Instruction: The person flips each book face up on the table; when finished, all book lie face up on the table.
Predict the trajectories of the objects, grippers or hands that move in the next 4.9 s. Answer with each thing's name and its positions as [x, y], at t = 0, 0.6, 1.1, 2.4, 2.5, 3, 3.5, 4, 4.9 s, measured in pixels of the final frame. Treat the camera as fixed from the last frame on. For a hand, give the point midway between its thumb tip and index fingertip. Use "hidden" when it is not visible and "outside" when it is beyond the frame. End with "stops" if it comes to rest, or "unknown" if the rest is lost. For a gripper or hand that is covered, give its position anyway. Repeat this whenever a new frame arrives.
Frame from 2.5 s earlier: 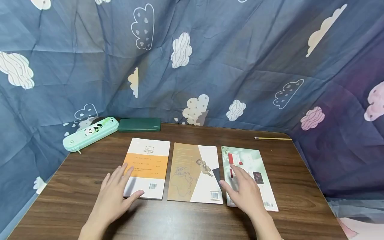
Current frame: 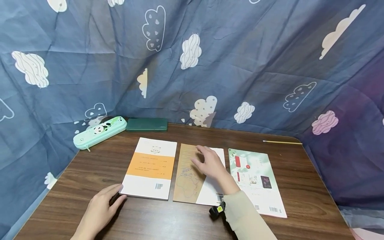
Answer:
right hand: [199, 152] [194, 148] [191, 146] [183, 143] [182, 144] [182, 144] [182, 142] [182, 140] [179, 144]

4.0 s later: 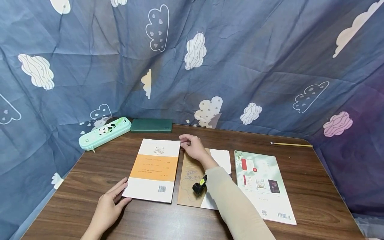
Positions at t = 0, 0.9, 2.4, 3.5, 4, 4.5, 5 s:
white and orange book with illustrated cover: [154, 169] [154, 170] [147, 160] [143, 158] [143, 158] [141, 160] [140, 162]
left hand: [135, 191] [135, 191] [125, 185] [122, 186] [120, 185] stops
right hand: [187, 141] [183, 145] [180, 135] [178, 127] [175, 128] [172, 128] [170, 131]

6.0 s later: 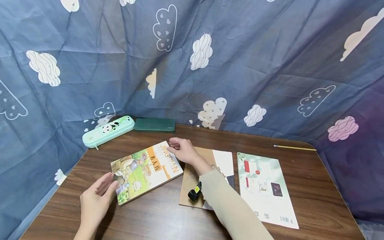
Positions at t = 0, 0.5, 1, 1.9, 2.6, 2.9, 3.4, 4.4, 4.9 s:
left hand: [121, 178] [118, 168] [117, 163] [116, 166] [119, 179] [122, 181] [126, 185] [133, 186] [133, 184]
right hand: [174, 144] [177, 151] [178, 160] [181, 167] [182, 158] [183, 158] [183, 152] [182, 144] [184, 142]

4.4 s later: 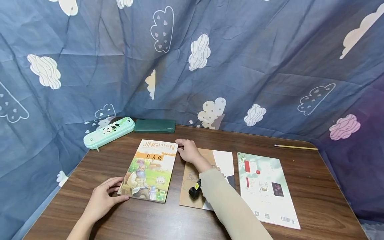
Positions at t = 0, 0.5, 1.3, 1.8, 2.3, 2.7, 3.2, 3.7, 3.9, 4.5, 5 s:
left hand: [133, 187] [134, 185] [163, 179] [176, 184] [183, 188] [188, 191] [194, 198] [195, 202] [194, 201] stops
right hand: [182, 145] [183, 142] [195, 146] [207, 149] [215, 151] [222, 150] [230, 150] [234, 152] [235, 152] [237, 152] [238, 153]

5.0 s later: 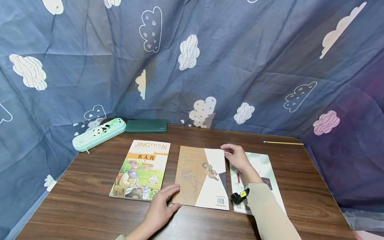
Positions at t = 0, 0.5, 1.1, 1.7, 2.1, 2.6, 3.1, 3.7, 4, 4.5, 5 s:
brown and white book with portrait cover: [200, 177] [201, 176] [202, 176] [201, 174] [200, 170] [198, 165] [195, 160] [194, 159] [196, 163] [196, 169] [193, 178]
left hand: [186, 196] [187, 197] [188, 198] [187, 199] [183, 192] [179, 187] [177, 183] [175, 183] [178, 185] [179, 188] [171, 181]
right hand: [229, 151] [228, 149] [231, 153] [231, 151] [230, 146] [229, 139] [230, 134] [227, 131] [227, 132] [222, 137] [216, 140]

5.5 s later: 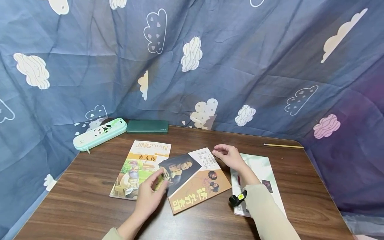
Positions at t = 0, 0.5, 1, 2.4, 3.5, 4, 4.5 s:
left hand: [172, 175] [167, 168] [168, 164] [170, 176] [181, 188] [184, 189] [184, 197]
right hand: [220, 150] [222, 159] [224, 167] [226, 165] [224, 158] stops

